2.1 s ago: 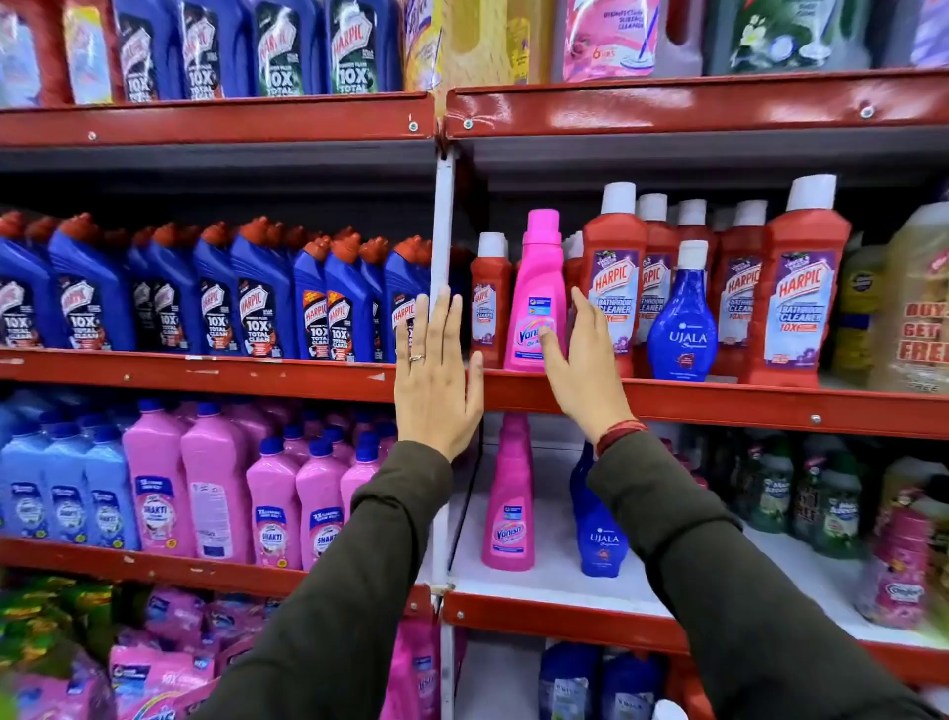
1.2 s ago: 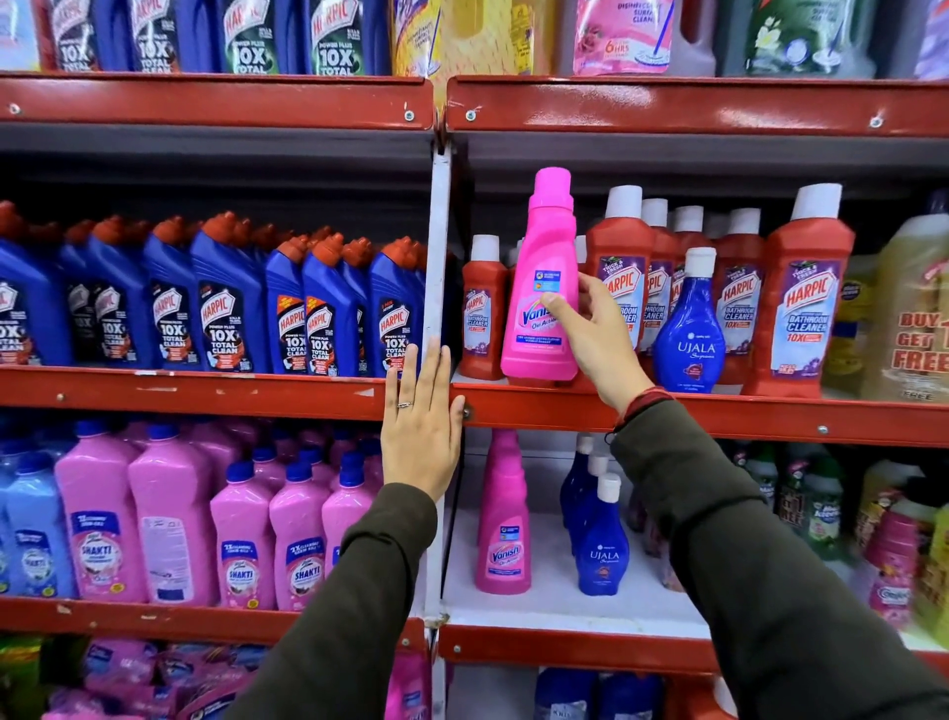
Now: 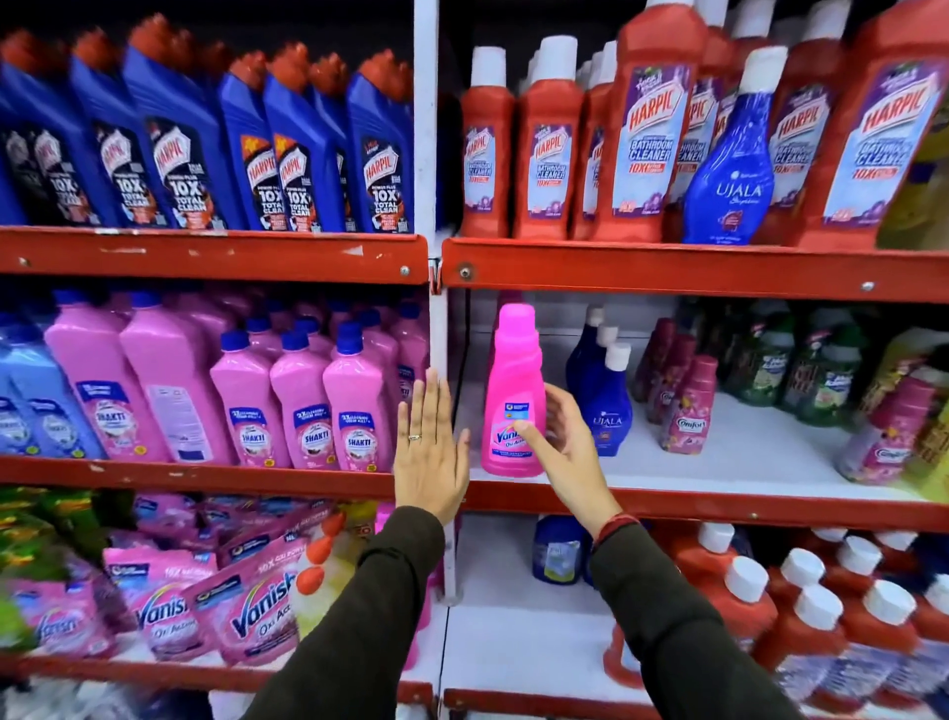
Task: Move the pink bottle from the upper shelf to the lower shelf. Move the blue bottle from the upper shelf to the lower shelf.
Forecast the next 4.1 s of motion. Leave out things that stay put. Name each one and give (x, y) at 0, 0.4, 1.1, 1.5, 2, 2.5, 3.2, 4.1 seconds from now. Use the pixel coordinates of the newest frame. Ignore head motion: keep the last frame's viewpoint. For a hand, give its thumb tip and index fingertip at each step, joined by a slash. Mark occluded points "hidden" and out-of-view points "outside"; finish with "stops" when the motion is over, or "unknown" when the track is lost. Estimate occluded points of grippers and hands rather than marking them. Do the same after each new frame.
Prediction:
blue Ujala bottle: (737, 163) (737, 163) (737, 163) (737, 163) (737, 163) (731, 168) (745, 143) (622, 411)
left hand: (457, 429)/(431, 379) (459, 454)/(432, 411) (456, 459)/(431, 416) (486, 432)/(458, 384) (577, 266)/(551, 203) (582, 242)/(559, 182) (583, 242)/(561, 183) (544, 428)/(516, 380)
right hand: (517, 422)/(533, 386) (513, 434)/(529, 405) (516, 437)/(532, 407) (586, 420)/(620, 374) (704, 263)/(777, 202) (749, 186)/(753, 157) (770, 150)/(771, 121) (638, 425)/(640, 392)

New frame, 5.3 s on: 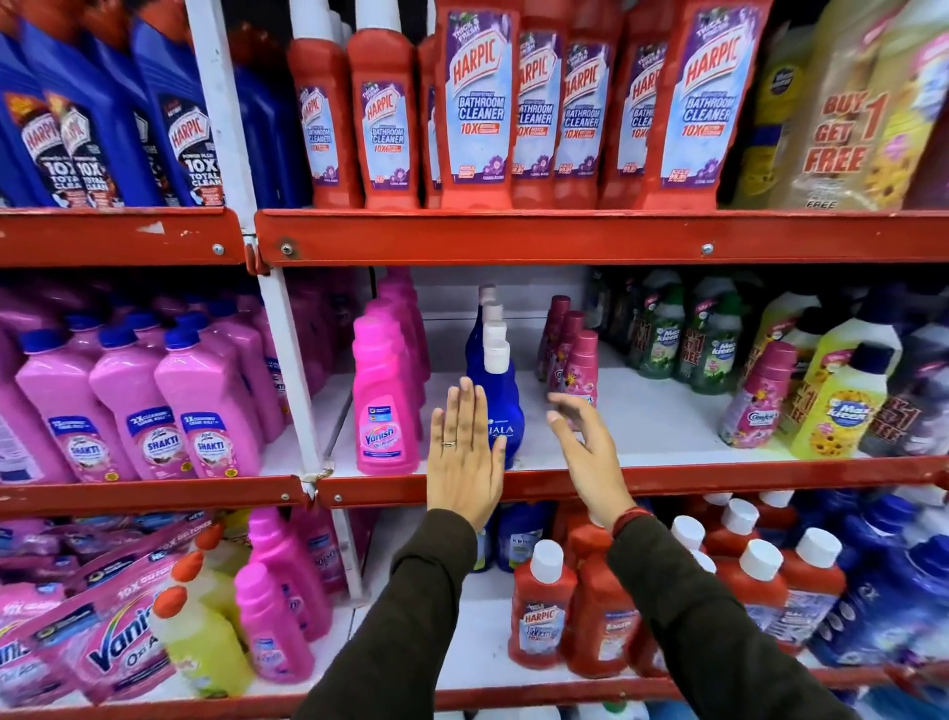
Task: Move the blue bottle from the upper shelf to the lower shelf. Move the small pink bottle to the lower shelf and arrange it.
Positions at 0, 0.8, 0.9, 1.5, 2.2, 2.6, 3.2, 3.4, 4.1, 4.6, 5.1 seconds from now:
small pink Comfort bottle: (758, 396) (765, 387) (763, 388) (640, 387) (591, 410) stops
left hand: (494, 433)/(464, 384) (516, 431)/(497, 384) (516, 432)/(496, 383) (515, 431)/(497, 383) (515, 433)/(496, 385) (523, 440)/(500, 389) (595, 423)/(569, 403) (596, 423)/(573, 403) (480, 424)/(456, 401) (466, 416)/(483, 419) (440, 439)/(436, 413)
right hand: (550, 417)/(546, 400) (737, 401)/(789, 386) (741, 403)/(782, 387) (626, 394)/(655, 372) (573, 413)/(608, 392) (641, 407)/(632, 396) (636, 407)/(596, 410) (630, 408)/(595, 410) (549, 412)/(534, 397) (537, 410)/(513, 416) (548, 433)/(525, 421)

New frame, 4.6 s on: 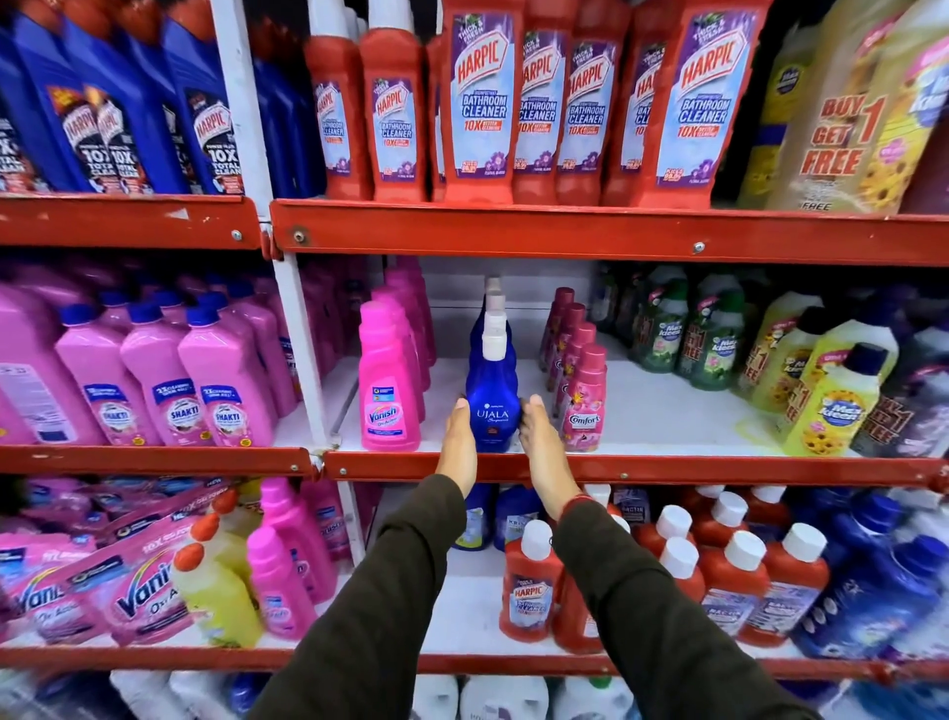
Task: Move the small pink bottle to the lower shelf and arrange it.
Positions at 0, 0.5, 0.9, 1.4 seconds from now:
left hand: (463, 400)/(481, 404) (436, 420)/(434, 396) (351, 398)/(381, 395) (357, 398)/(389, 393)
right hand: (531, 397)/(507, 401) (539, 418)/(518, 406) (424, 399)/(419, 398) (421, 402)/(407, 403)

